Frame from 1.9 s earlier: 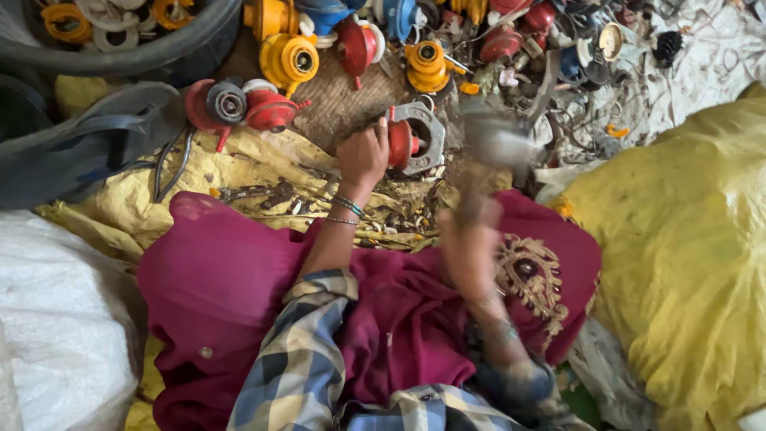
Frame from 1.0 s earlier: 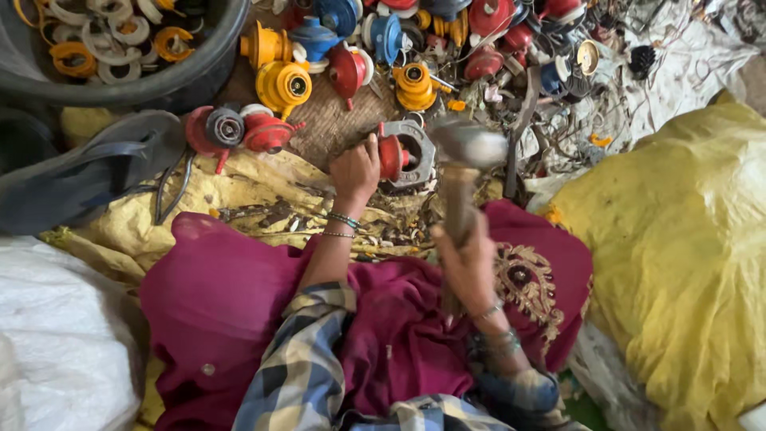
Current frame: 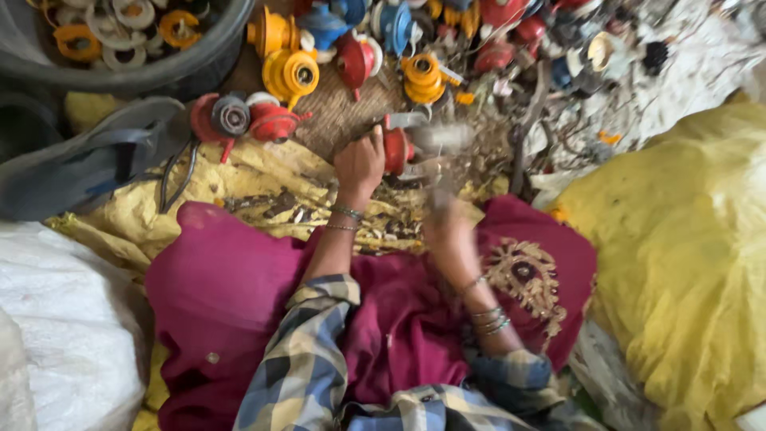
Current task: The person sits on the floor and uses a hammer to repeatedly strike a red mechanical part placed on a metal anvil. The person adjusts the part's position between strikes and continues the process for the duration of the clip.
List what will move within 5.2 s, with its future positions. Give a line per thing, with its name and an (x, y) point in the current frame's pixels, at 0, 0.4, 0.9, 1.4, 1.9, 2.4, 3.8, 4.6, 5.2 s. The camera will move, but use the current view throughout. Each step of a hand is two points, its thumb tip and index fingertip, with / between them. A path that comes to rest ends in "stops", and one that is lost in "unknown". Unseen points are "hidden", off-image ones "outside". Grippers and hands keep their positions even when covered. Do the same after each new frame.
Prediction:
hammer with wooden handle: (442, 186) (657, 184) (484, 171) (425, 188) (441, 197) (432, 200) (546, 200) (437, 203) (434, 195)
red gas regulator part: (396, 151) (396, 152) (394, 152) (391, 157) (382, 161) (384, 164) (392, 163) (390, 153) (388, 154)
left hand: (377, 129)/(374, 150) (378, 132)/(375, 152) (376, 130)/(373, 151) (378, 136)/(374, 151) (369, 143)/(369, 151) (368, 148)/(364, 150) (378, 148)/(368, 150) (374, 141)/(366, 146) (376, 140)/(367, 146)
right hand: (433, 209)/(433, 200) (535, 210)/(544, 203) (459, 230)/(468, 221) (416, 221)/(433, 208) (430, 221)/(431, 224) (421, 221)/(426, 223) (475, 227)/(484, 212) (432, 229)/(448, 225) (433, 222)/(445, 211)

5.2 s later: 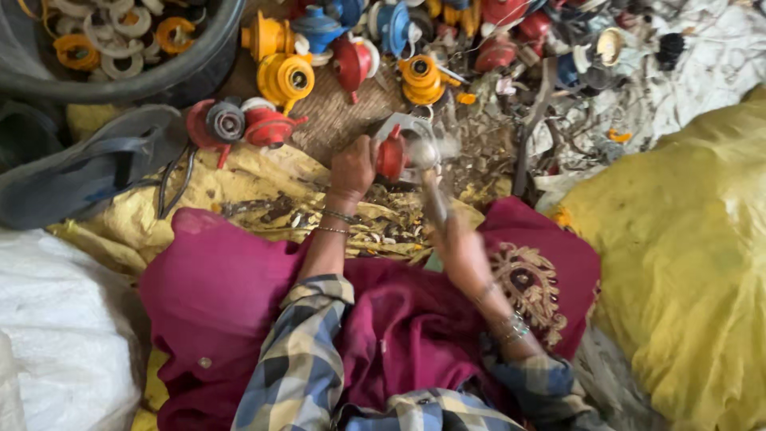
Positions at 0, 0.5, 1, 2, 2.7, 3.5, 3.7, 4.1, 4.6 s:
hammer with wooden handle: (434, 198) (709, 234) (661, 183) (446, 195) stops
left hand: (377, 141)/(368, 147) (379, 143)/(369, 150) (380, 140)/(370, 148) (372, 131)/(361, 154) (361, 127)/(360, 137) (379, 132)/(368, 151) (388, 135)/(380, 142) (380, 130)/(377, 143) (380, 128)/(377, 147)
right hand: (434, 225)/(446, 214) (605, 236)/(623, 215) (534, 230)/(529, 218) (438, 218)/(447, 227) (435, 216)/(443, 222) (433, 217)/(436, 207) (434, 217)/(436, 209) stops

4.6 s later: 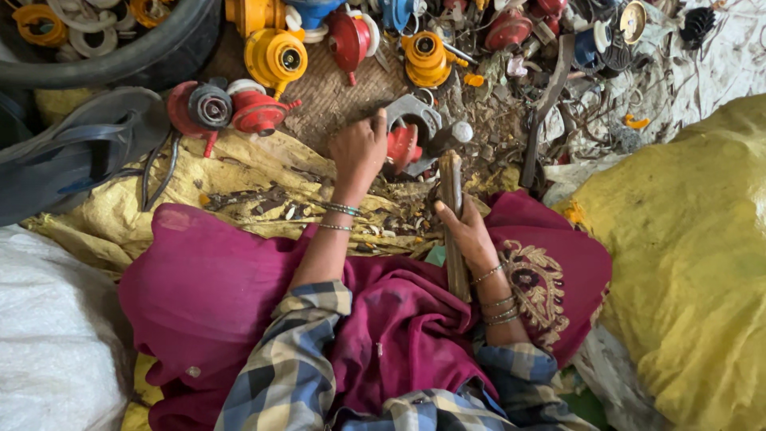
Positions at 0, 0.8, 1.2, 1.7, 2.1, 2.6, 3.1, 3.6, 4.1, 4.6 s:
hammer with wooden handle: (451, 184) (488, 185) (660, 205) (504, 182) (455, 184) (747, 241) (462, 182) (453, 190) stops
red gas regulator part: (402, 146) (411, 142) (412, 142) (410, 140) (412, 139) (411, 143) (407, 144) (392, 133) (389, 129) (397, 129)
right hand: (438, 206)/(443, 199) (465, 219)/(469, 213) (549, 237)/(562, 209) (493, 229)/(489, 226) (445, 206)/(457, 204) (631, 248)/(602, 213) (457, 200)/(458, 206) (447, 200)/(444, 210) stops

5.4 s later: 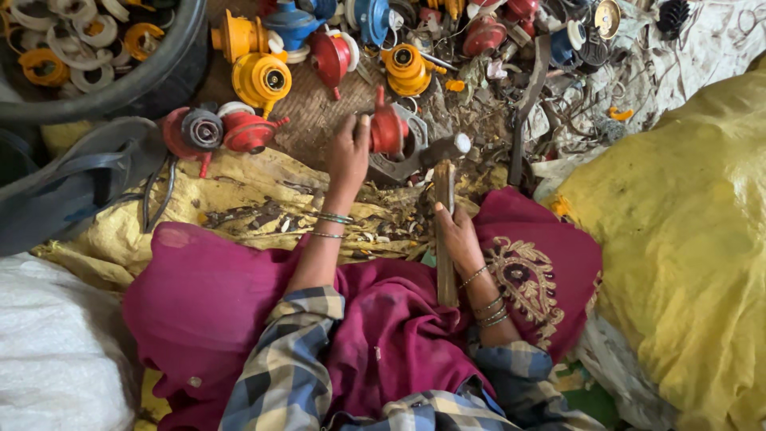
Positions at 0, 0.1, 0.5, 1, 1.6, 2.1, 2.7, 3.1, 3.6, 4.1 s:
hammer with wooden handle: (444, 194) (443, 194) (444, 192) (454, 195) (460, 198) (462, 187) (586, 184) (618, 153) (465, 181) (469, 184)
red gas regulator part: (387, 128) (383, 124) (386, 152) (392, 153) (388, 147) (391, 148) stops
left hand: (366, 116)/(363, 128) (357, 114)/(361, 129) (368, 131)/(365, 138) (375, 134)/(369, 142) (371, 130)/(362, 138) (374, 129)/(367, 140) (373, 127)/(367, 138) (377, 127)/(369, 136) stops
right hand: (439, 203)/(438, 211) (438, 204)/(437, 212) (438, 202)/(437, 209) (444, 226)/(451, 211) (448, 227)/(459, 215) (433, 211)/(435, 202) (517, 202)/(498, 185) (546, 219)/(537, 210) (457, 211)/(458, 209) (448, 206)/(457, 197)

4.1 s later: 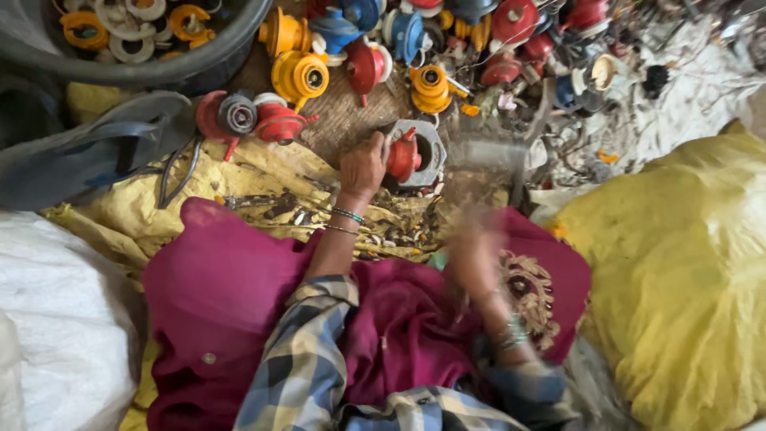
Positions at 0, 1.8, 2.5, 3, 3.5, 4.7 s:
hammer with wooden handle: (476, 201) (694, 218) (451, 203) (435, 236) (431, 247) (431, 247)
red gas regulator part: (402, 157) (399, 155) (394, 153) (391, 147) (411, 169) (401, 175)
left hand: (390, 140)/(381, 148) (384, 139)/(374, 146) (378, 138)/(369, 147) (367, 126)/(368, 136) (396, 138)/(394, 148) (389, 139)/(386, 153)
right hand: (452, 219)/(459, 212) (599, 251)/(608, 227) (448, 216)/(442, 224) (423, 224)/(460, 189) (405, 194)/(432, 146) (436, 166)/(399, 193)

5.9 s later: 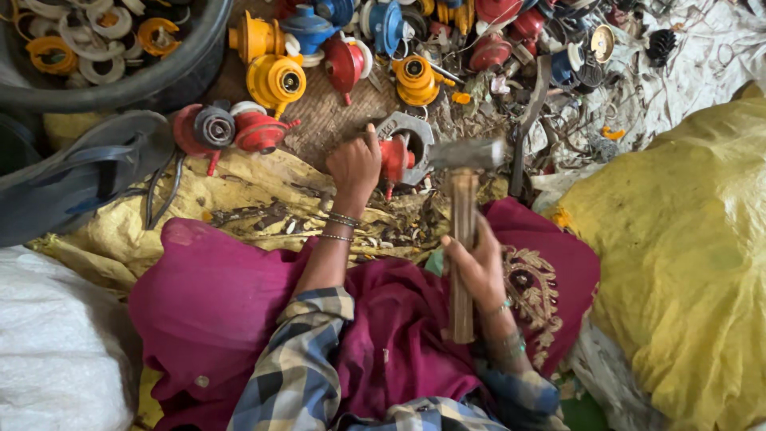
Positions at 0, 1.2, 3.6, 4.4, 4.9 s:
hammer with wooden handle: (463, 213) (428, 216) (441, 204) (463, 210) (429, 211)
right hand: (448, 237)/(463, 213) (426, 239)/(440, 217) (449, 227)/(465, 199) (454, 232)/(460, 218) (432, 230)/(445, 217)

